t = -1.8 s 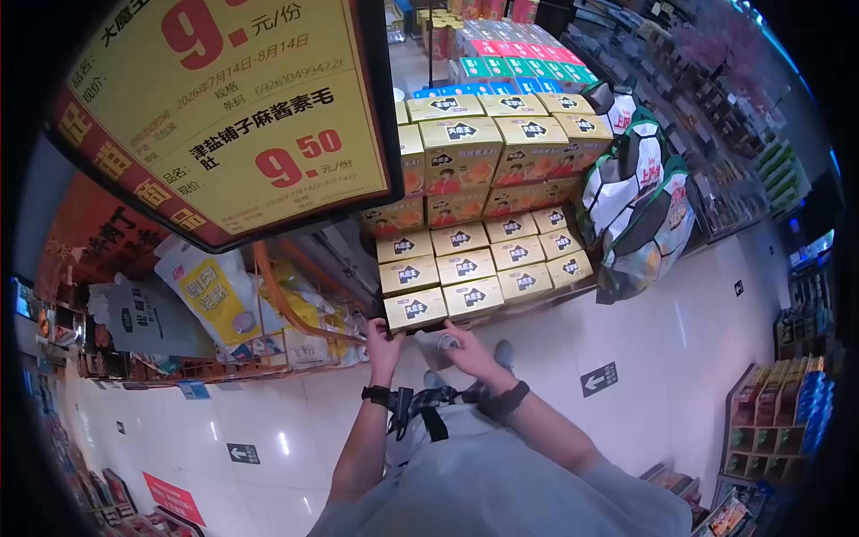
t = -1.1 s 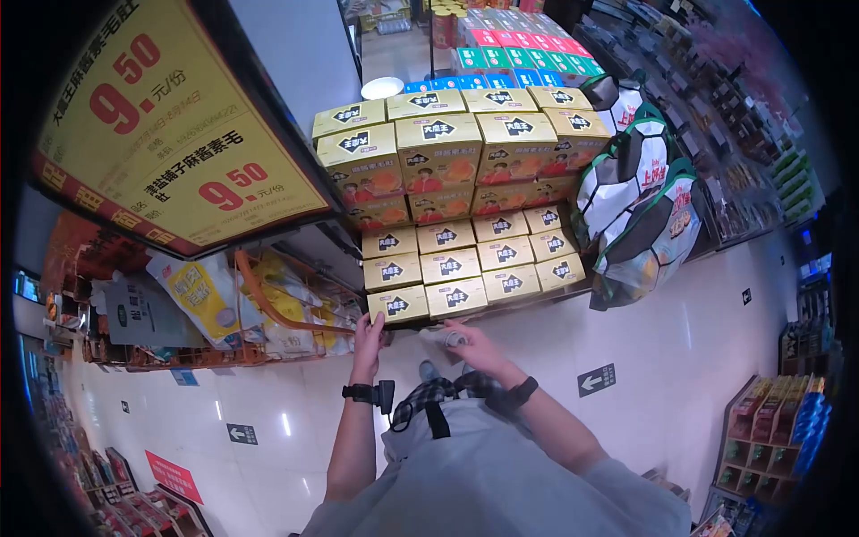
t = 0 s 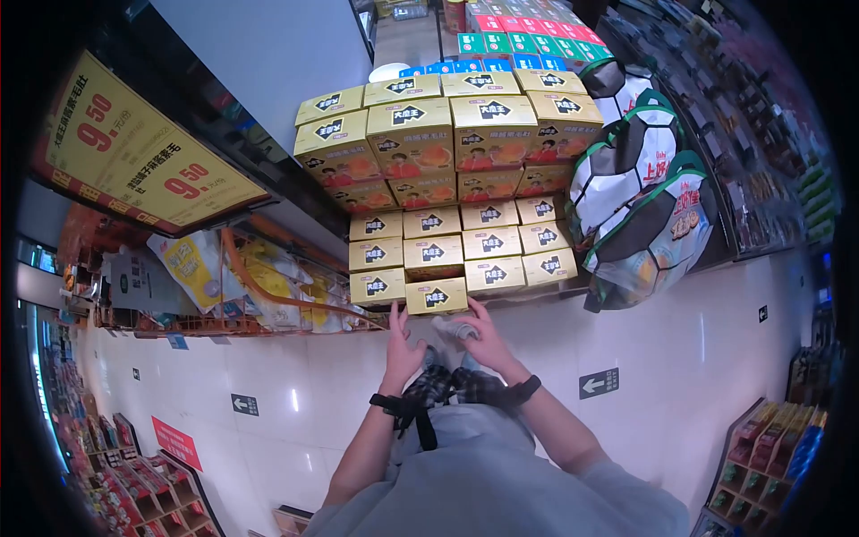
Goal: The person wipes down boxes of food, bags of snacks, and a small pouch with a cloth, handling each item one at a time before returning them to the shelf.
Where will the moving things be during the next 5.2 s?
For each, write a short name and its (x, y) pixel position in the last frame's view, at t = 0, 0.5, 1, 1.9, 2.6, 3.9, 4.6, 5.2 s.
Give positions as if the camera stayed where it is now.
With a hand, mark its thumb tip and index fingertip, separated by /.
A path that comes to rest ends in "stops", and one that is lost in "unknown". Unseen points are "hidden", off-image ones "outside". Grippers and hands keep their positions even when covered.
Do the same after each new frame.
gold snack box: (436, 297) (453, 300) (440, 327) (440, 331) (435, 336) (414, 328) (422, 342) (417, 336)
gray cleaning cloth: (454, 332) (488, 330) (521, 324) (428, 372) (509, 320) (459, 349) (468, 335) (468, 358)
left hand: (422, 342)/(402, 302) (448, 361)/(411, 308) (449, 367)/(410, 326) (431, 375)/(396, 338) (438, 373)/(403, 334) (356, 342)/(405, 317) (386, 343)/(425, 321) (355, 371)/(414, 338)
right hand: (460, 335)/(451, 321) (514, 331)/(500, 306) (531, 334)/(527, 304) (449, 403)/(413, 387) (526, 341)/(508, 311) (465, 389)/(435, 363) (474, 380)/(436, 347) (493, 399)/(455, 378)

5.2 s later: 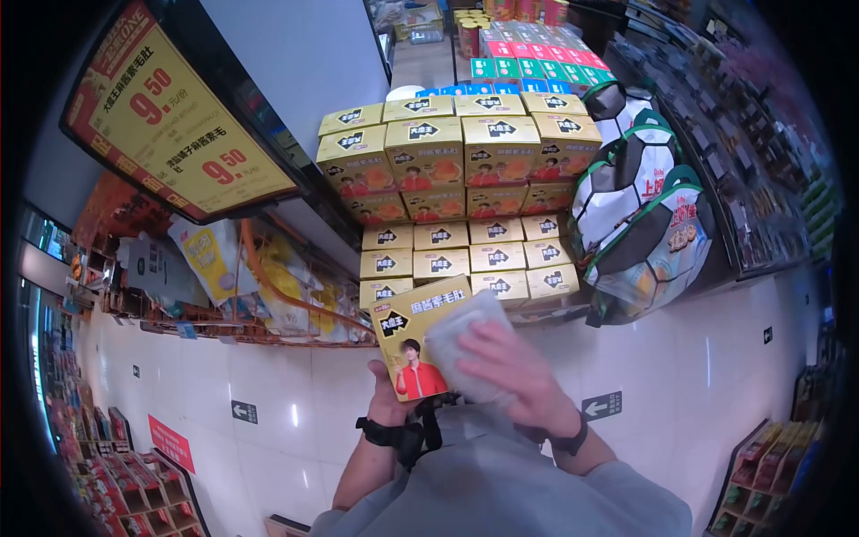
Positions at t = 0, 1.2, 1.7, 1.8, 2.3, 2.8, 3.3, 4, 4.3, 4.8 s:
gold snack box: (423, 336) (426, 363) (430, 347) (435, 348) (427, 357) (424, 370) (424, 354) (431, 349) (449, 326) (432, 360)
gray cleaning cloth: (470, 346) (460, 342) (498, 337) (487, 341) (463, 344) (450, 347) (429, 407) (494, 325) (514, 322) (469, 330)
left hand: (361, 363)/(420, 337) (390, 346)/(415, 334) (373, 346)/(400, 326) (392, 333)/(404, 313) (384, 349)/(422, 319) (386, 344)/(426, 327) (371, 337)/(426, 323) (369, 340)/(406, 322) (395, 318)/(415, 305) (394, 332)/(424, 315)
right hand: (493, 389)/(457, 363) (485, 387)/(441, 363) (489, 350)/(478, 317) (486, 359)/(476, 322) (479, 373)/(449, 348) (479, 386)/(430, 364) (473, 432)/(425, 444) (492, 339)/(483, 308) (520, 338)/(514, 297) (494, 373)/(455, 343)

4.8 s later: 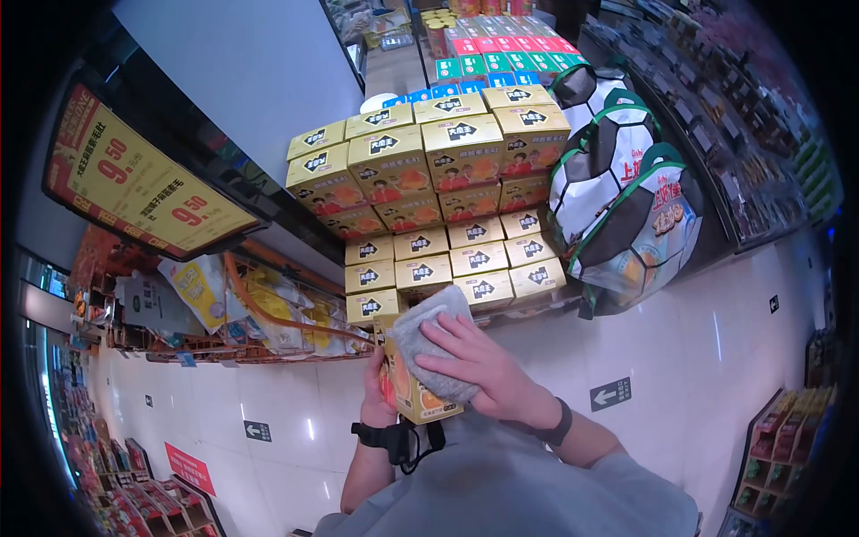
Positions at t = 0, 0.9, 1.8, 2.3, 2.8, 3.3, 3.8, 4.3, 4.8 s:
gold snack box: (413, 371) (403, 323) (418, 312) (419, 308) (399, 317) (430, 329) (429, 329) (428, 306) (426, 301)
gray cleaning cloth: (435, 342) (460, 328) (418, 361) (432, 341) (459, 363) (465, 366) (458, 364) (453, 347) (445, 351)
left hand: (373, 347)/(403, 327) (365, 328)/(402, 314) (380, 327)/(413, 316) (390, 331)/(424, 320) (369, 334)/(387, 319) (417, 352)/(391, 303) (405, 338)/(399, 301) (413, 330)/(400, 322) (428, 347)/(417, 323)
right hand: (466, 382)/(419, 357) (473, 351)/(455, 321) (441, 396)/(405, 386) (461, 374)/(418, 362) (484, 358)/(457, 348) (495, 362)/(459, 352) (473, 360)/(451, 355) (463, 345)/(450, 333) (452, 344)/(442, 337)

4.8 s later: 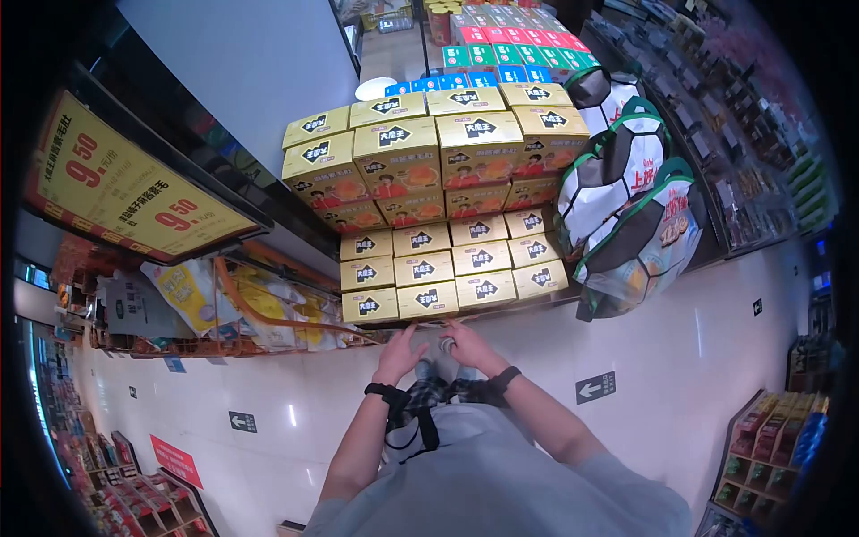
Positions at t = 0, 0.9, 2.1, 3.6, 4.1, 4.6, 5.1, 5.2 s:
gold snack box: (486, 290) (486, 290) (537, 327) (491, 377) (510, 372) (494, 386) (484, 375) (496, 370)
gray cleaning cloth: (444, 350) (512, 339) (549, 369) (565, 354) (520, 422) (545, 384) (545, 384) (525, 433)
left hand: (427, 347)/(415, 322) (474, 341)/(468, 298) (505, 369)/(506, 334) (429, 400)/(462, 359) (452, 408)/(479, 374) (434, 399)/(473, 361) (411, 408)/(450, 358) (431, 395)/(462, 352)
right hand: (451, 344)/(441, 336) (523, 339)/(508, 324) (563, 356)/(547, 349) (582, 375)/(566, 348) (559, 437)/(515, 453) (569, 415)/(532, 428) (567, 404)/(536, 394) (558, 445)/(523, 468)

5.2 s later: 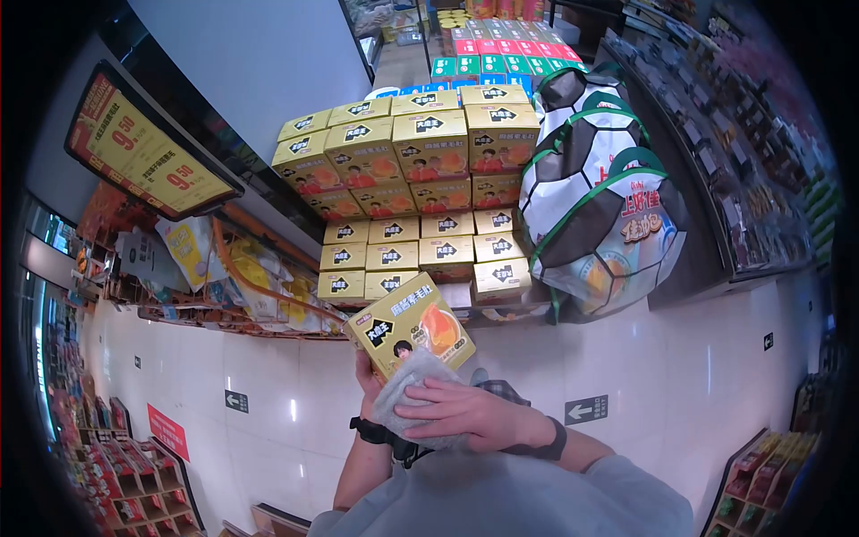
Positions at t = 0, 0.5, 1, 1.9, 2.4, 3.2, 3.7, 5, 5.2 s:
gold snack box: (411, 336) (444, 320) (423, 323) (438, 365) (426, 321) (421, 325) (420, 341) (455, 329) (451, 335)
gray cleaning cloth: (421, 399) (495, 339) (465, 347) (471, 324) (464, 349) (474, 318) (468, 321) (497, 319) (495, 316)
left hand: (351, 350)/(393, 321) (418, 342)/(419, 313) (406, 351)/(414, 320) (413, 365)/(431, 334) (419, 343)/(424, 323) (368, 326)/(408, 303) (351, 339)/(401, 317) (423, 340)/(423, 309) (421, 348)/(424, 313)
right hand: (463, 425)/(409, 432) (487, 345)/(473, 312) (496, 374)/(460, 355) (505, 373)/(450, 353) (497, 383)/(455, 383) (498, 352)/(462, 313) (482, 364)/(442, 330) (500, 337)/(490, 299) (501, 340)/(491, 303)

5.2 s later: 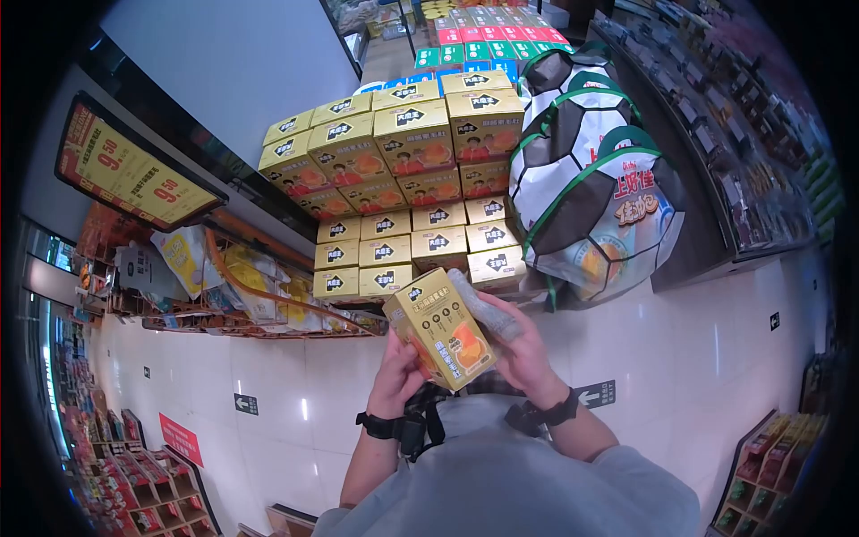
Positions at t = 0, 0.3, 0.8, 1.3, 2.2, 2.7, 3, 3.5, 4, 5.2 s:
gold snack box: (440, 329) (416, 330) (431, 356) (428, 324) (435, 325) (415, 317) (424, 312) (417, 313) (440, 313) (441, 281)
gray cleaning cloth: (483, 307) (456, 352) (467, 327) (491, 307) (454, 336) (453, 341) (446, 331) (429, 377) (481, 349) (461, 325)
left hand: (410, 343)/(414, 307) (401, 345)/(415, 321) (427, 362)/(422, 323) (437, 349)/(362, 297) (450, 358)/(379, 300) (394, 315)/(429, 310) (398, 315)/(436, 310) (390, 319)/(425, 313) (433, 331)/(416, 304) (435, 319)/(406, 276)
right hand: (491, 332)/(478, 295) (489, 382)/(444, 381) (474, 355)/(444, 334) (508, 331)/(486, 298) (484, 356)/(441, 336) (478, 364)/(451, 342) (456, 365)/(430, 351) (466, 394)/(421, 397) (496, 350)/(476, 344) (471, 318)/(461, 311)

